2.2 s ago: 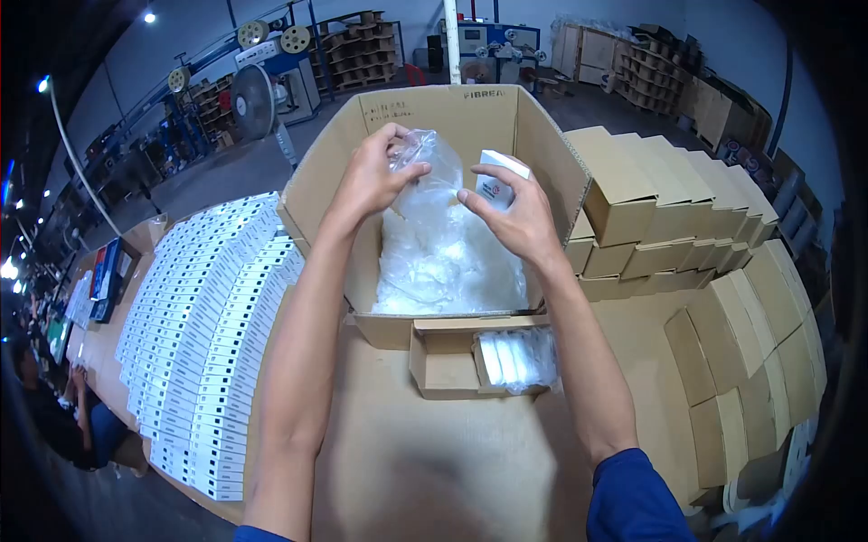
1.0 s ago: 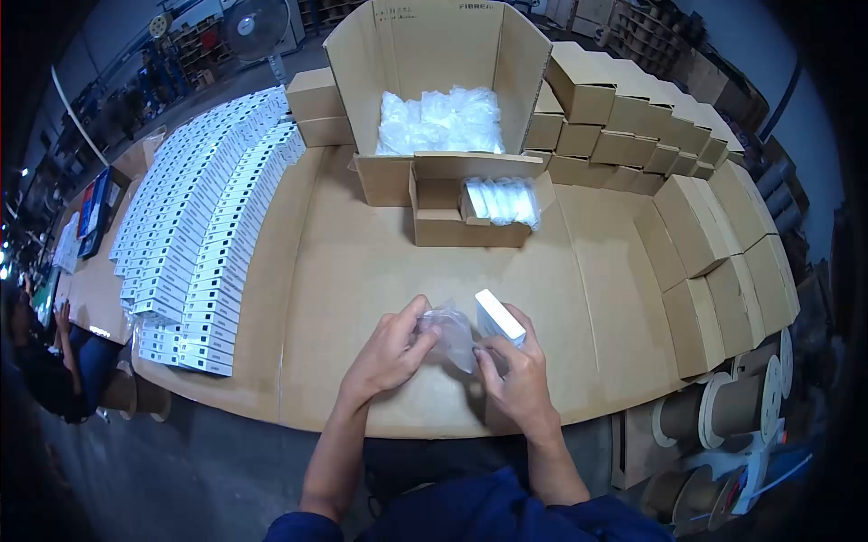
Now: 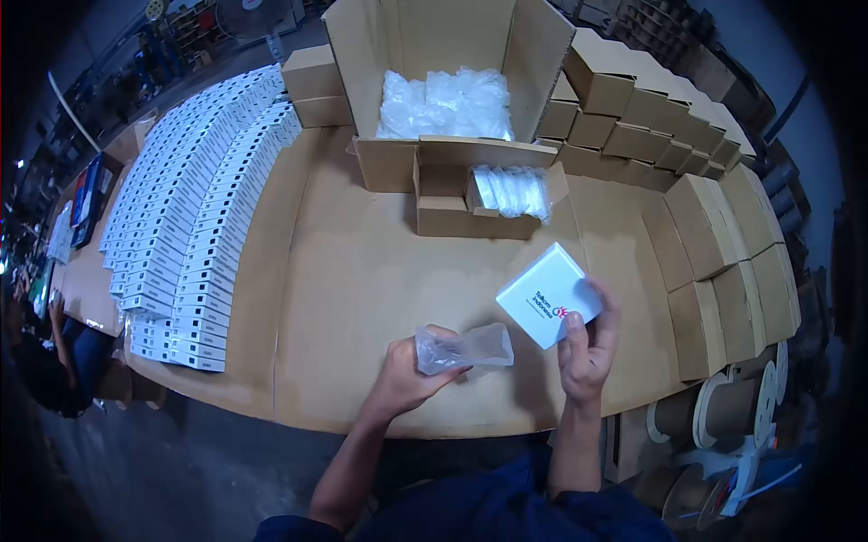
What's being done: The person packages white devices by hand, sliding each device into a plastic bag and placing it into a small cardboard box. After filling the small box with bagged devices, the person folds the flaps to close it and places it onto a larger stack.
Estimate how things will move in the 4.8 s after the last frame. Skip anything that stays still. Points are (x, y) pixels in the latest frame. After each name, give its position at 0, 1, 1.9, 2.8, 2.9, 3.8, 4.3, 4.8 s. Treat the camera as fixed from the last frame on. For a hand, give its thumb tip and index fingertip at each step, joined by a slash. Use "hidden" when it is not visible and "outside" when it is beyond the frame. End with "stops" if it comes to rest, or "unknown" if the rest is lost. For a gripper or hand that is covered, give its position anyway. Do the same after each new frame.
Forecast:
white square device: (549, 295) (458, 306) (452, 302) (440, 307) (441, 314) (450, 325) (453, 335) (449, 342)
clear plastic bag: (462, 348) (460, 346) (441, 346) (434, 333) (436, 332) (447, 321) (453, 330) (449, 337)
left hand: (464, 369)/(456, 347) (461, 358)/(445, 332) (446, 359)/(436, 331) (404, 323)/(422, 311) (397, 323)/(424, 311) (428, 326)/(430, 299) (423, 319)/(423, 296) (417, 315)/(413, 287)
right hand: (565, 318)/(572, 289) (490, 313)/(466, 310) (486, 296)/(467, 293) (471, 323)/(475, 309) (473, 321)/(477, 309) (454, 343)/(459, 311) (478, 314)/(474, 299) (453, 360)/(444, 331)

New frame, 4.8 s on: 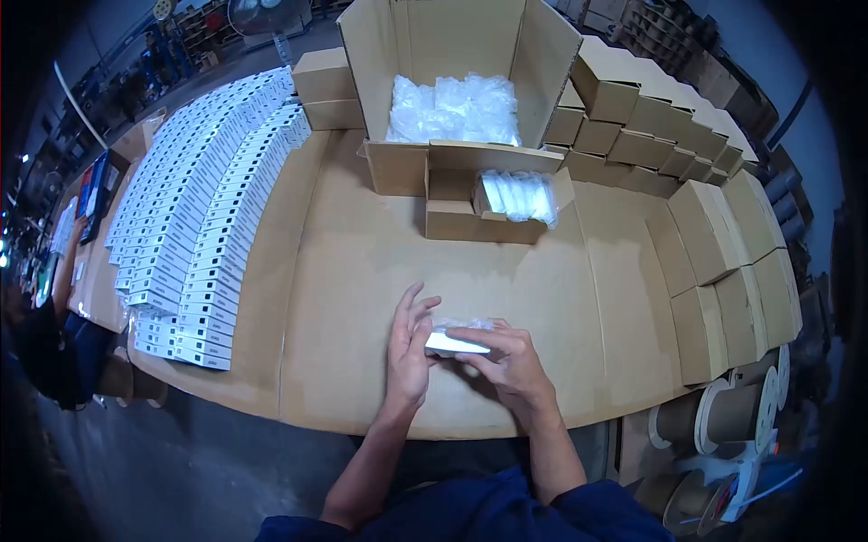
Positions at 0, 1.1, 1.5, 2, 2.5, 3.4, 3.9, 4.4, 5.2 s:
white square device: (457, 343) (444, 215) (479, 178) (483, 187) stops
clear plastic bag: (457, 337) (440, 214) (475, 176) (483, 183) stops
white square device: (203, 363) (203, 363) (203, 363) (203, 363) (203, 363) (203, 373) (226, 393) (415, 190) (463, 75)
left hand: (425, 315)/(422, 288) (423, 253)/(408, 205) (418, 252)/(430, 206) (419, 260)/(427, 209) (250, 391)/(226, 371) (206, 395)/(196, 380) (231, 424)/(215, 409) (369, 230)/(374, 198) (442, 73)/(441, 67)
right hand: (461, 360)/(452, 331) (478, 238)/(482, 226) (484, 204)/(490, 196) (480, 201)/(486, 206) (324, 317)/(308, 288) (226, 360)/(196, 346) (241, 355)/(208, 316) (419, 202)/(401, 190) (451, 99)/(460, 89)

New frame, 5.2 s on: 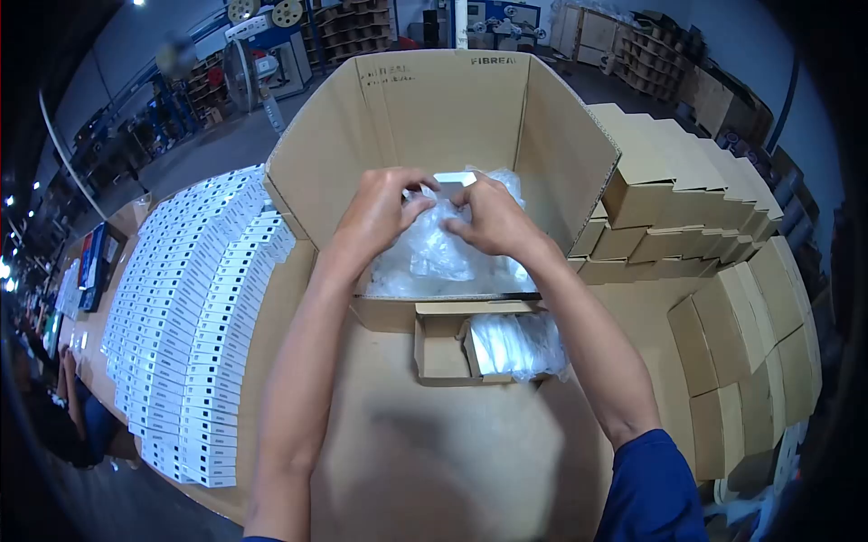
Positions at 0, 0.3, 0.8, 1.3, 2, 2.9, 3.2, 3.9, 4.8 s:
white square device: (456, 187) (502, 180) (507, 201) (525, 458) (494, 496) (524, 474) (569, 481) (520, 503) (470, 475)
clear plastic bag: (437, 233) (436, 213) (469, 206) (474, 498) (466, 530) (456, 491) (464, 518) (467, 520) (460, 508)
left hand: (427, 200)/(426, 189) (421, 173)/(411, 157) (388, 147)/(373, 130) (436, 481)/(445, 481) (464, 509)/(460, 503) (479, 522)/(458, 480) (475, 537)/(459, 501) (473, 538)/(456, 500) (474, 524)/(451, 480)
right hand: (441, 231)/(452, 211) (487, 215)/(496, 194) (472, 254)/(477, 239) (515, 503)/(501, 484) (478, 536)/(484, 527) (491, 511)/(493, 505) (573, 505)/(618, 485) (534, 518)/(549, 521) (503, 491)/(477, 476)

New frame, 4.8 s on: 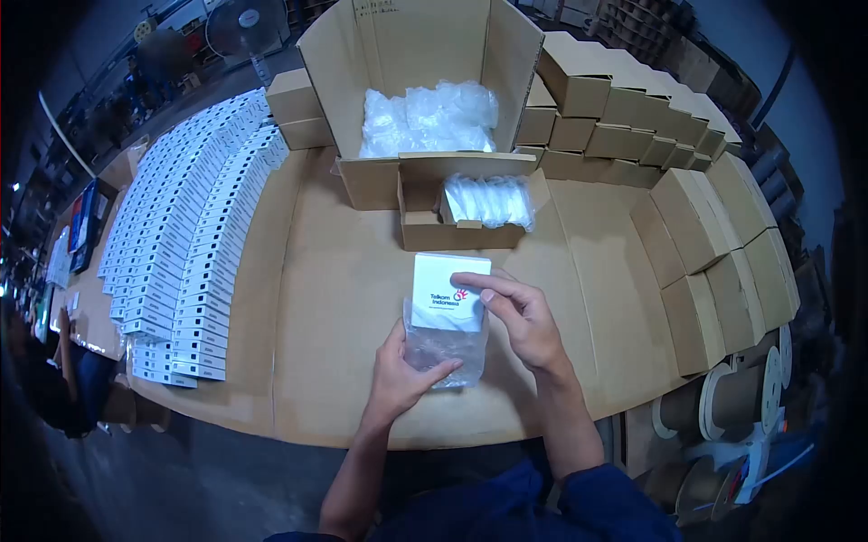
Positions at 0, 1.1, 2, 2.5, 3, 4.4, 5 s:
white square device: (450, 291) (434, 314) (438, 336) (442, 334) (441, 338) (426, 228) (442, 194)
clear plastic bag: (445, 346) (435, 350) (435, 326) (442, 330) (440, 331) (421, 228) (441, 191)
left hand: (460, 362)/(434, 316) (388, 326)/(396, 314) (388, 315)/(391, 304) (411, 322)/(430, 321) (397, 317)/(412, 316) (389, 273)/(370, 228) (399, 273)/(403, 222)
right hand: (483, 294)/(456, 280) (470, 329)/(470, 320) (447, 333)/(450, 310) (460, 332)/(452, 323) (450, 356)/(441, 331) (455, 244)/(459, 234) (444, 209)/(448, 203)

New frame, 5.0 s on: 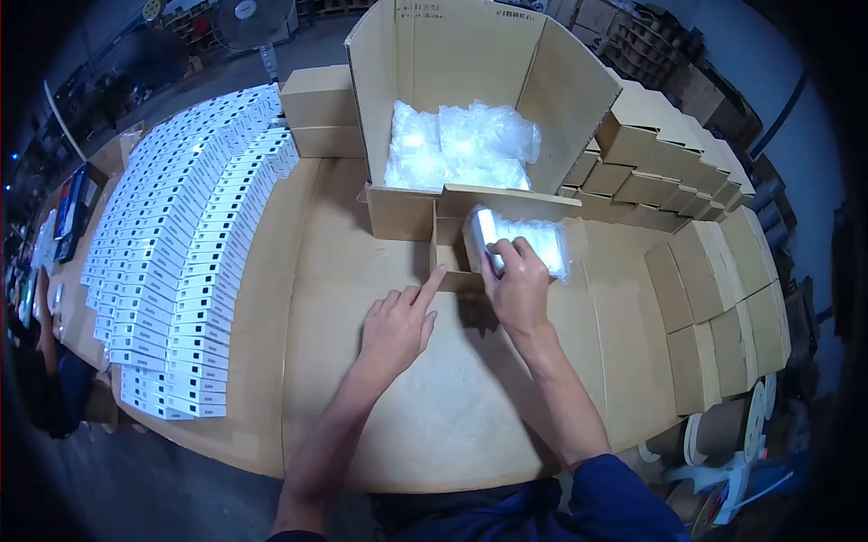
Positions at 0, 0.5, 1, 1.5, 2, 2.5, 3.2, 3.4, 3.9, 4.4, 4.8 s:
white square device: (197, 409) (197, 409) (197, 409) (198, 415) (255, 428) (471, 247) (572, 137) (595, 153) (527, 323) (529, 383) (501, 405)
clear plastic bag: hidden hidden hidden hidden hidden hidden (510, 118) (496, 113) (470, 359) (482, 424) (460, 421)
left hand: (429, 319)/(440, 268) (425, 340)/(430, 286) (221, 449)/(193, 430) (204, 438)/(190, 421) (259, 460)/(248, 457) (441, 262)/(444, 231) (504, 116)/(498, 109) (489, 111)/(479, 108) (423, 341)/(426, 319) (459, 425)/(471, 418) (415, 403)/(436, 393)
right hand: (486, 257)/(492, 252) (477, 278)/(484, 254) (275, 414)/(237, 390) (229, 410)/(195, 393) (279, 401)/(247, 356) (483, 261)/(463, 251) (591, 143)/(570, 122) (574, 177)/(590, 140) (515, 368)/(513, 363) (505, 433)/(510, 419) (491, 446)/(495, 442)

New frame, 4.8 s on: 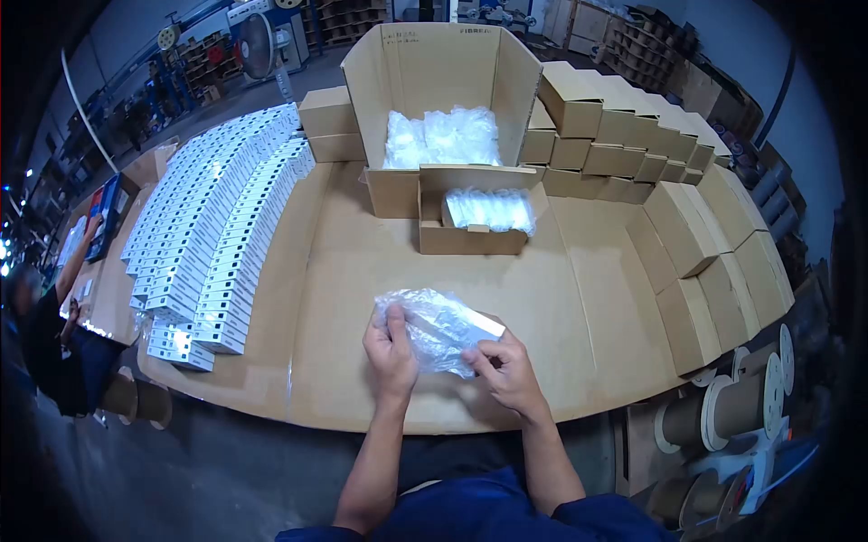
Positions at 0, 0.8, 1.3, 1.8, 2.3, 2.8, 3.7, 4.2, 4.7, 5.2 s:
white square device: (473, 329) (492, 298) (479, 318) (495, 301) (500, 300) (452, 285) (443, 311) (445, 315) (452, 322) (441, 323)
clear plastic bag: (431, 331) (453, 319) (442, 331) (446, 306) (438, 326) (445, 331) (441, 336) (443, 318) (450, 319) (438, 318)
left hand: (391, 307)/(411, 306) (455, 328)/(442, 317) (422, 280)/(408, 258) (432, 332)/(419, 304) (441, 343)/(431, 319) (445, 348)/(434, 321) (408, 321)/(423, 310) (406, 320)/(420, 306) (421, 317)/(434, 315) (405, 312)/(413, 313)
right hand: (460, 356)/(467, 359) (473, 330)/(477, 323) (470, 350)/(475, 349) (477, 330)/(479, 331) (511, 321)/(497, 311) (471, 292)/(489, 270) (473, 323)/(473, 313) (481, 302)/(479, 300) (485, 304)/(484, 301) (458, 335)/(451, 312)

